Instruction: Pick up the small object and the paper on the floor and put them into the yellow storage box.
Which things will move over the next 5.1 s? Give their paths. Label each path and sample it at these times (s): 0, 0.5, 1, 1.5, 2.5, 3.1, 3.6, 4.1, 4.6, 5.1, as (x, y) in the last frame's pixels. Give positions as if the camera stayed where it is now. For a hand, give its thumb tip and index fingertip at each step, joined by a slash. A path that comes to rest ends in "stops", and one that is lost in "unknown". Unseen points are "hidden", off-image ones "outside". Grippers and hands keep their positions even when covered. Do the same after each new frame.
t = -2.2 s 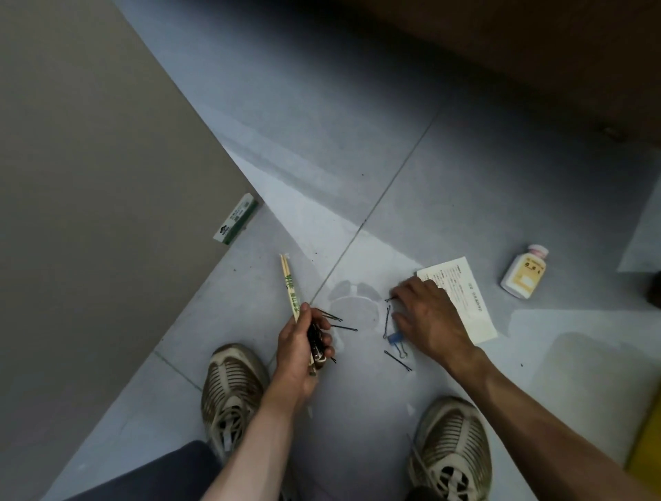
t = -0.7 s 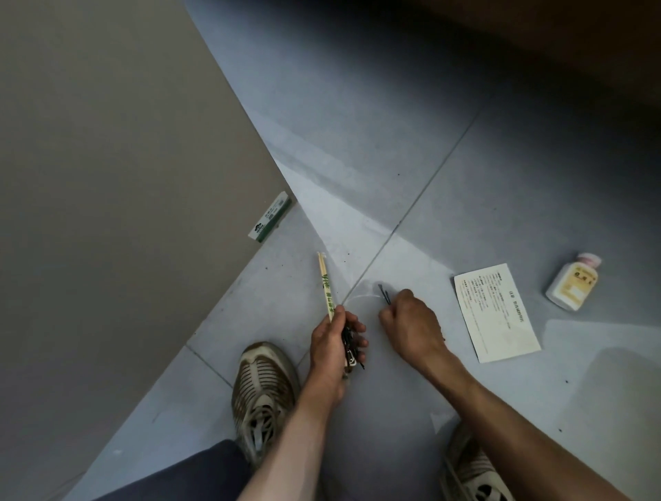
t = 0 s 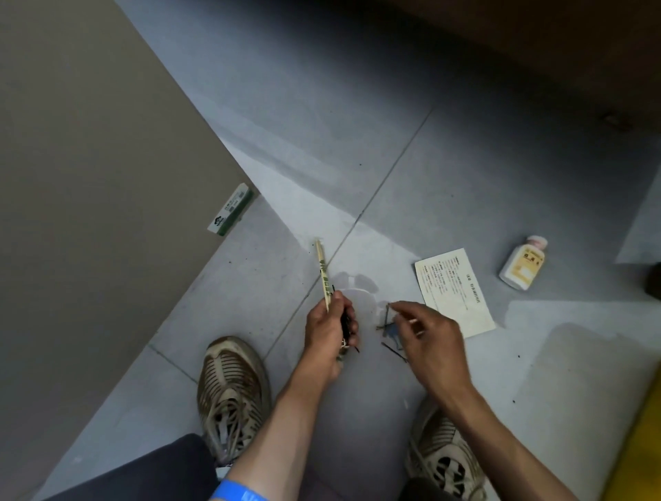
wrapped chopsticks bunched with small black items: (332, 303) (326, 307) (337, 308) (360, 296) (356, 298) (384, 286) (389, 280) (439, 265) outside outside
thin black pin: (386, 318) (386, 326) (389, 309) (377, 301) hidden hidden hidden hidden hidden hidden
thin black pin: (395, 352) (395, 352) (395, 352) (395, 347) (397, 338) (515, 302) (482, 285) (544, 294) hidden hidden
blue binder clip: (391, 331) (396, 331) (388, 326) (380, 320) (376, 321) (410, 316) (415, 315) (464, 311) outside hidden
white printed paper: (454, 292) (454, 292) (454, 292) (454, 292) (454, 292) (444, 297) (420, 289) (469, 285) outside outside
left hand: (341, 293)/(352, 307) (337, 301)/(348, 317) (346, 305)/(362, 319) (371, 294)/(385, 305) (369, 297)/(382, 307) (399, 291)/(415, 309) (404, 288)/(418, 307) (462, 280)/(475, 298) outside outside
right hand: (393, 317)/(388, 300) (397, 338)/(401, 332) (391, 320)/(394, 326) (388, 304)/(385, 309) (412, 369)/(409, 361) (503, 302)/(502, 313) (473, 289)/(472, 299) (532, 303)/(536, 311) outside outside

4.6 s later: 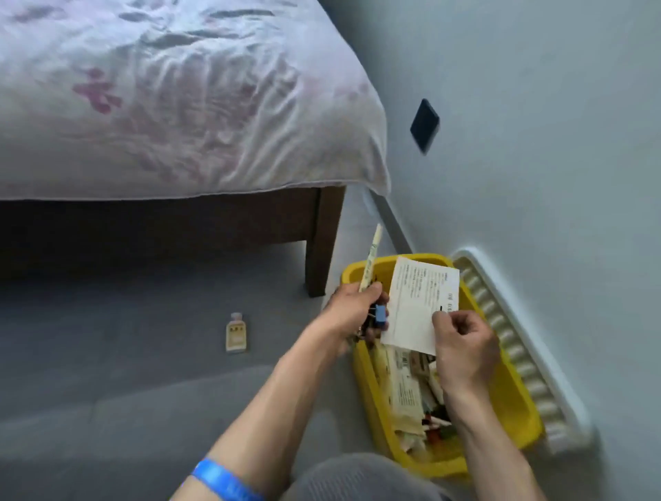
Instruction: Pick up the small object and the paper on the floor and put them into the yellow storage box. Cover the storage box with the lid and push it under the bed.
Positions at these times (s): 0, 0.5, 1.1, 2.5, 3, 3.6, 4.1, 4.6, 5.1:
wrapped chopsticks bunched with small black items: (367, 277) (409, 340) hidden hidden hidden hidden hidden hidden hidden
white printed paper: (420, 306) (439, 346) (439, 346) (439, 346) (439, 346) (439, 346) (439, 346) (439, 346) hidden
small white bottle with pink cap: (237, 334) (237, 334) (236, 328) (332, 378) (332, 378) (332, 378) (332, 378) (332, 378) hidden
yellow storage box: (439, 367) (439, 367) (439, 367) (418, 357) (394, 355) (352, 352) (354, 381) (361, 420) (361, 420)
white ribbed lid with yellow handle: (522, 346) (522, 346) hidden (511, 335) (465, 319) (417, 301) (401, 336) (407, 297) (381, 320)
left hand: (378, 284)/(385, 302) (331, 282)/(349, 285) (209, 325)/(209, 321) (378, 425)/(375, 389) unknown
right hand: (438, 312)/(435, 323) (408, 330)/(410, 315) (231, 355)/(233, 325) (526, 355)/(535, 343) (494, 340)/(498, 327) (479, 341)/(477, 318) (477, 358)/(481, 341) (487, 286)/(492, 251) (441, 282)/(437, 261)

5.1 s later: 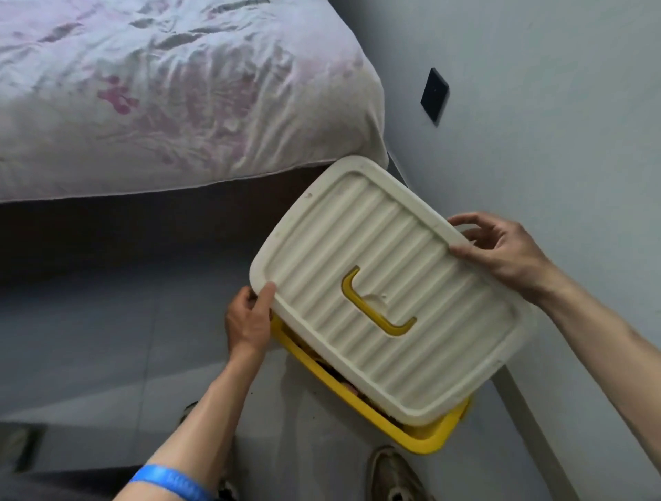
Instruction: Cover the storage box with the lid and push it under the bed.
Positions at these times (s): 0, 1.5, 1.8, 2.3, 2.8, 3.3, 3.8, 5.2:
yellow storage box: (367, 387) (367, 387) (371, 369) (369, 369) (319, 369) (244, 404) (221, 406) (191, 262)
white ribbed lid with yellow handle: (390, 291) (372, 337) (371, 334) (376, 337) (331, 333) (276, 320) (273, 319) (231, 254)
left hand: (268, 286)/(269, 301) (274, 288)/(276, 285) (273, 288)/(274, 280) (283, 288)/(274, 275) (215, 322)/(222, 304) (211, 352)/(203, 319) (219, 377)/(221, 327) (175, 274)/(158, 252)
right hand: (445, 249)/(441, 229) (451, 354)/(463, 370) (467, 371)/(469, 364) (471, 365)/(477, 357) (417, 347)/(418, 321) (336, 352)/(310, 275) (320, 366)/(363, 321) (291, 257)/(292, 239)

